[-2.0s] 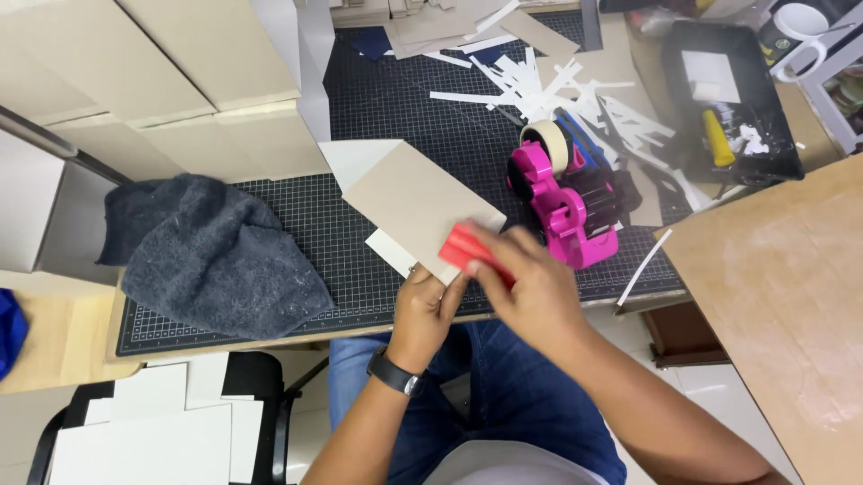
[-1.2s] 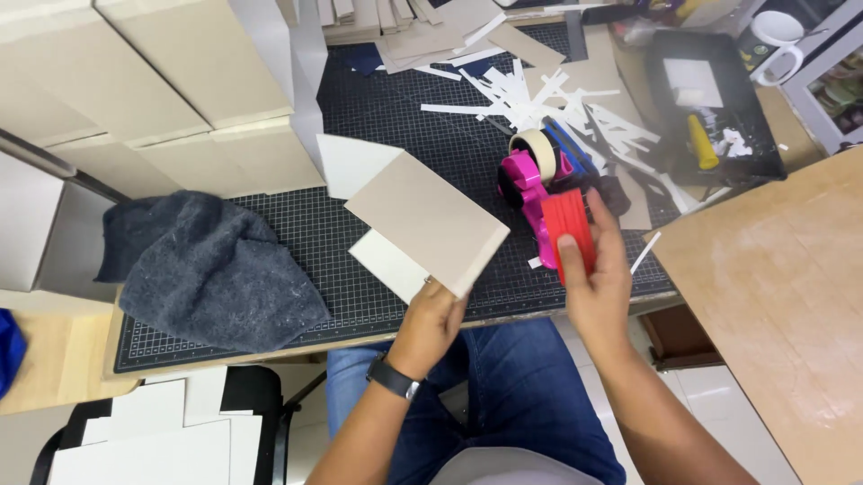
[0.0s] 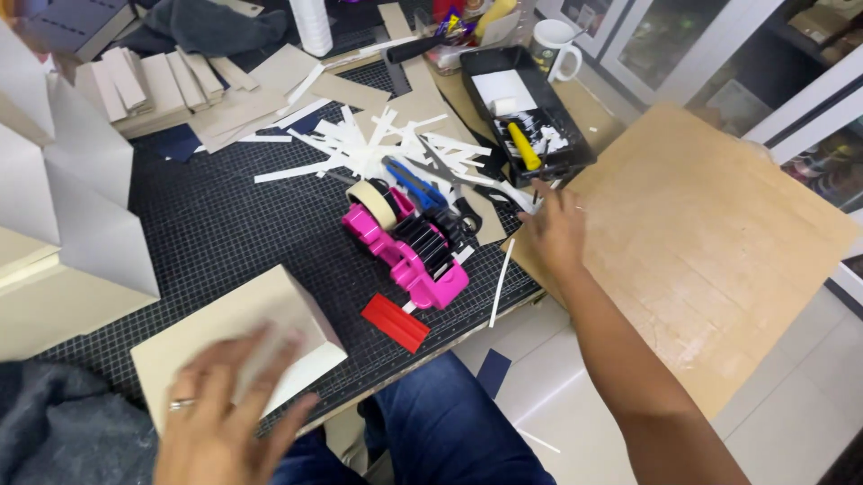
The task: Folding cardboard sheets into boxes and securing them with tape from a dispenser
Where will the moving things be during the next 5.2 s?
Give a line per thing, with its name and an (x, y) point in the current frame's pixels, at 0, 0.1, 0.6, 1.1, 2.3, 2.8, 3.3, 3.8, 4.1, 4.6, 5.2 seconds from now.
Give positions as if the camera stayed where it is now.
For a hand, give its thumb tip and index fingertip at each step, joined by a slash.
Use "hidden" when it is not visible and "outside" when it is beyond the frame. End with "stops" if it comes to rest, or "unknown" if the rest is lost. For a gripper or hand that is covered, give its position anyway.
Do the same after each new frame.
folded cardboard box: (240, 348) (240, 348) (247, 347) (235, 343) (209, 338) (210, 335) (215, 332) stops
thin dark glue brush: hidden hidden (584, 144) (583, 144) (379, 264) (384, 257) (405, 267) (386, 264) (389, 264) (400, 265) (422, 284)
left hand: (312, 390)/(291, 335) (290, 384)/(260, 311) (182, 308)/(192, 282) (204, 276)/(188, 268) (211, 250)/(195, 257) stops
right hand: (520, 212)/(537, 180) (519, 194)/(524, 185) (587, 133)/(580, 134) (586, 133)/(582, 139) (386, 253)/(371, 262) (396, 245)/(378, 256) (423, 249)/(401, 267) (404, 253)/(377, 265) (407, 252)/(383, 263) (419, 252)/(393, 262) (448, 270)/(418, 284)

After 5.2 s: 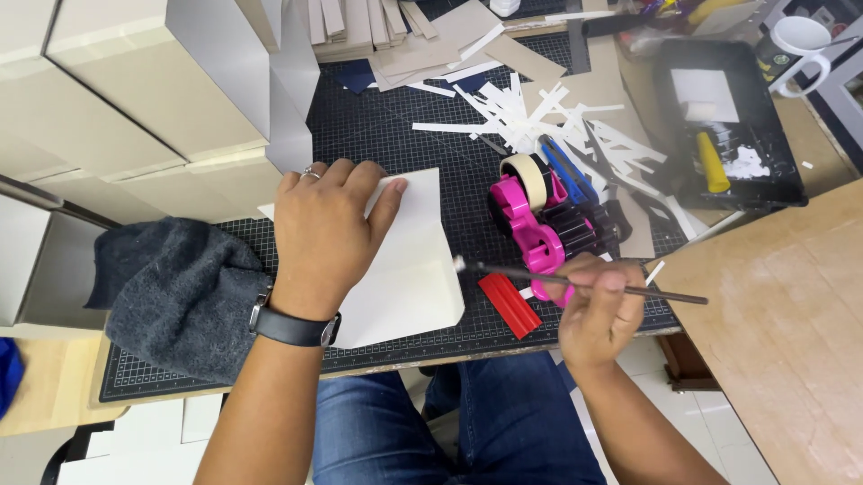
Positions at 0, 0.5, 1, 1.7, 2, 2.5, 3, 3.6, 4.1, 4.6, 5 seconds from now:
folded cardboard box: (380, 259) (379, 257) (379, 257) (379, 256) (378, 254) (381, 256) (380, 258) (380, 267) (379, 267) (372, 276) (370, 265)
thin dark glue brush: (583, 283) (591, 307) (583, 309) (562, 291) (552, 264) (551, 244) (594, 304) (813, 311) (755, 204) (747, 217) (747, 217)
left hand: (399, 183)/(378, 183) (398, 181)/(377, 181) (398, 182)/(375, 182) (398, 180)/(378, 182) (398, 178)/(377, 179) (400, 182)/(379, 182) (399, 183)/(376, 184) (396, 193)/(374, 193) (383, 207)/(368, 185) (388, 218)/(386, 186) (390, 283)/(410, 264)
right hand: (620, 279)/(576, 281) (626, 295)/(586, 305) (618, 304)/(579, 310) (589, 289)/(554, 290) (572, 256)/(539, 262) (574, 237)/(542, 242) (638, 301)/(594, 304) (834, 300)/(797, 297) (804, 213)/(799, 205) (470, 363)/(498, 248) (439, 346)/(444, 237)

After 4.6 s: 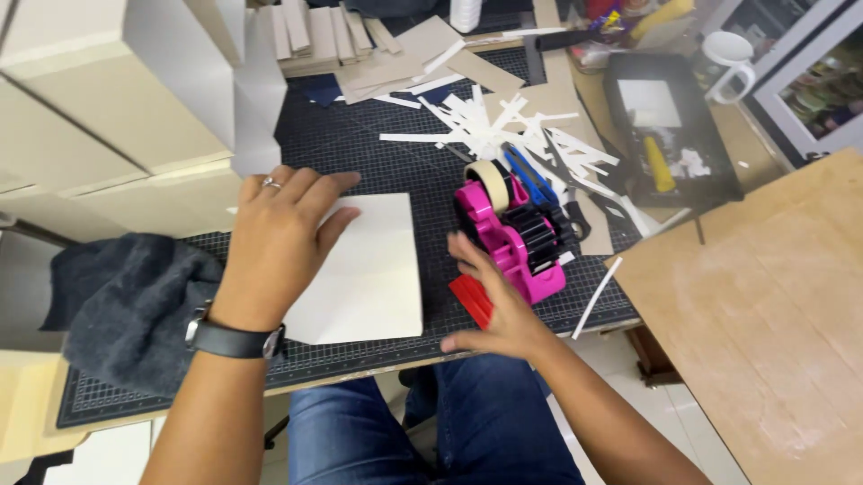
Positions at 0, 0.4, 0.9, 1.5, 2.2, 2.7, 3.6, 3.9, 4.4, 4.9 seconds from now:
left hand: (357, 211)/(354, 181) (362, 273)/(381, 256) (379, 255)/(409, 240) (357, 316)/(415, 300) (238, 346)/(231, 345) (323, 243)/(319, 181) (412, 224)/(410, 186) (377, 235)/(400, 199) (365, 307)/(397, 267) (371, 306)/(396, 271)
right hand: (443, 348)/(464, 237) (414, 337)/(414, 232) (413, 338)/(415, 239) (414, 331)/(418, 237) (416, 335)/(419, 237) (410, 337)/(417, 235) (407, 336)/(416, 234) (407, 336)/(417, 236) (404, 331)/(419, 234) (402, 329)/(421, 233)

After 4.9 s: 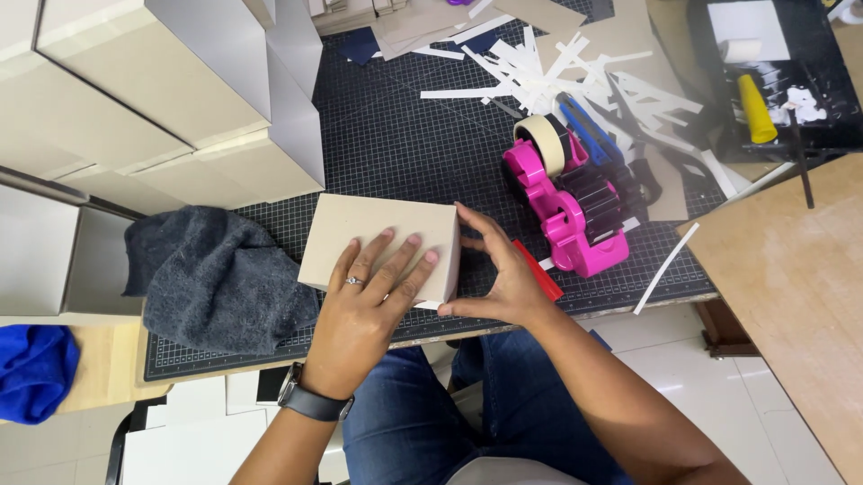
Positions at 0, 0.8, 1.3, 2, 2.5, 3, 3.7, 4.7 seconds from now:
left hand: (408, 292)/(434, 254) (437, 303)/(436, 255) (445, 304)/(442, 255) (443, 304)/(442, 255) (444, 303)/(443, 255) (444, 304)/(443, 255) (434, 292)/(440, 264) (451, 305)/(433, 279)
right hand: (442, 314)/(462, 210) (442, 312)/(463, 211) (441, 315)/(460, 211) (444, 312)/(459, 255) stops

